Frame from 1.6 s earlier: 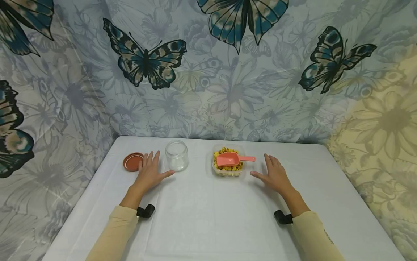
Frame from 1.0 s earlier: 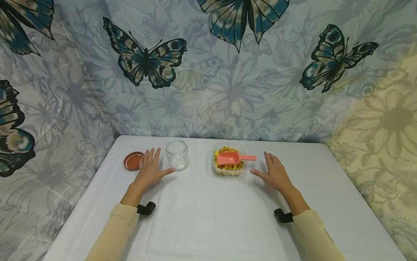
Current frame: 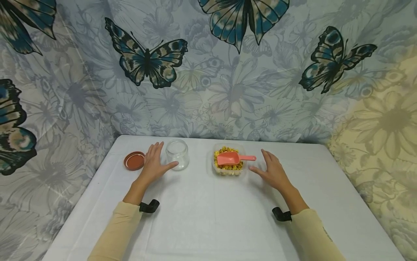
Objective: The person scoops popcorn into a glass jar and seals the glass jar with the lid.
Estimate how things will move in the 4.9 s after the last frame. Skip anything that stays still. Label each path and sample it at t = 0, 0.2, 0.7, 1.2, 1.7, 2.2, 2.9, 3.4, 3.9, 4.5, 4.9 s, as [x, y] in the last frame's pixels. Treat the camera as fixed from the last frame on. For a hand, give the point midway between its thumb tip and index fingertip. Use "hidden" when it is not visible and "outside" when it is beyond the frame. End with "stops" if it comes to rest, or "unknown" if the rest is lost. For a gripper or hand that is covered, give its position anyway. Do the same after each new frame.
left hand: [175, 152] [176, 152] [180, 148] [190, 148] [201, 150] [212, 153] [220, 156] [223, 160] [226, 162] unknown
right hand: [262, 159] [261, 158] [258, 158] [257, 156] [257, 155] [257, 155] [258, 155] [256, 156] [258, 155] [259, 154] [266, 147]

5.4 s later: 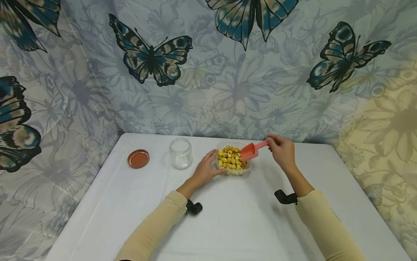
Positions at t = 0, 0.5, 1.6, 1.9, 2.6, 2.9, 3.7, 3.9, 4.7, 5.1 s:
pink plastic scoop: [251, 150] [250, 150] [241, 158] stops
right hand: [273, 137] [264, 136] [262, 153] [263, 153] [265, 153] [267, 154] [269, 154] stops

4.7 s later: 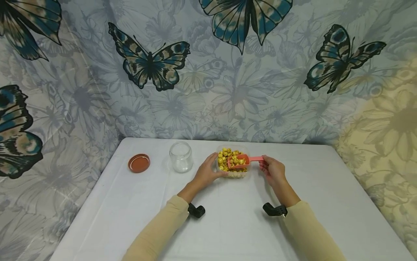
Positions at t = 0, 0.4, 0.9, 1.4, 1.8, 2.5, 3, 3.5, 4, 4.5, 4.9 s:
pink plastic scoop: [243, 160] [243, 159] [243, 158] [242, 155] [240, 153] [236, 148] [232, 145] [227, 144] [222, 142] [218, 141] [211, 138]
left hand: [229, 163] [228, 164] [227, 164] [225, 163] [223, 160] [222, 153] [214, 145] [201, 139] [191, 140] [186, 142] [182, 145]
right hand: [269, 156] [269, 155] [270, 153] [269, 150] [267, 147] [263, 143] [259, 140] [255, 138] [249, 136] [245, 135] [238, 133]

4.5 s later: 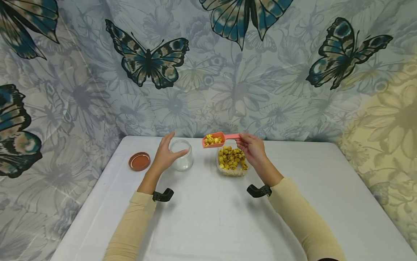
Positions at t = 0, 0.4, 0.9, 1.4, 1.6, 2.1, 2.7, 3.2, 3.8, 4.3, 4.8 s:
pink plastic scoop: [218, 139] [211, 137] [205, 139] [201, 141] [198, 142] [196, 140] [197, 138] stops
left hand: [186, 141] [182, 143] [183, 148] stops
right hand: [246, 133] [239, 131] [231, 132] [226, 134] [224, 133] [218, 126] [217, 124] [218, 126] [221, 127] [222, 128] [225, 127]

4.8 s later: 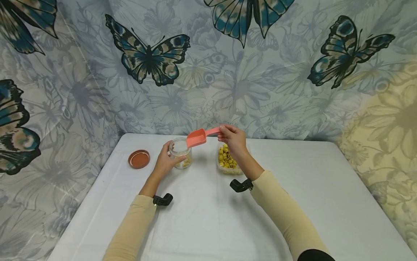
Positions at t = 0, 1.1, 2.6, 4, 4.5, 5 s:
pink plastic scoop: [199, 136] [215, 132] [239, 133] [247, 142] stops
left hand: [184, 148] [184, 143] [199, 141] [222, 154] [226, 159] [228, 159]
right hand: [226, 126] [244, 123] [270, 124] [274, 131] [270, 129] [258, 134]

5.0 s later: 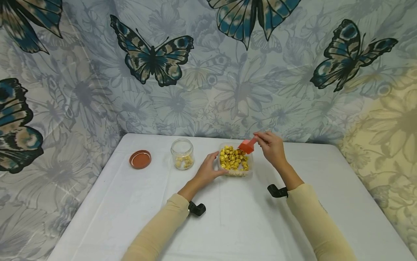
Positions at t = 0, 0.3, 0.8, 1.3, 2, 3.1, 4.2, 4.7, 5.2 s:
pink plastic scoop: [248, 146] [246, 147] [245, 147] [244, 148] [244, 155] [244, 157] [246, 155] stops
right hand: [260, 136] [262, 134] [259, 133] [261, 133] [260, 139] [266, 149] [273, 150] stops

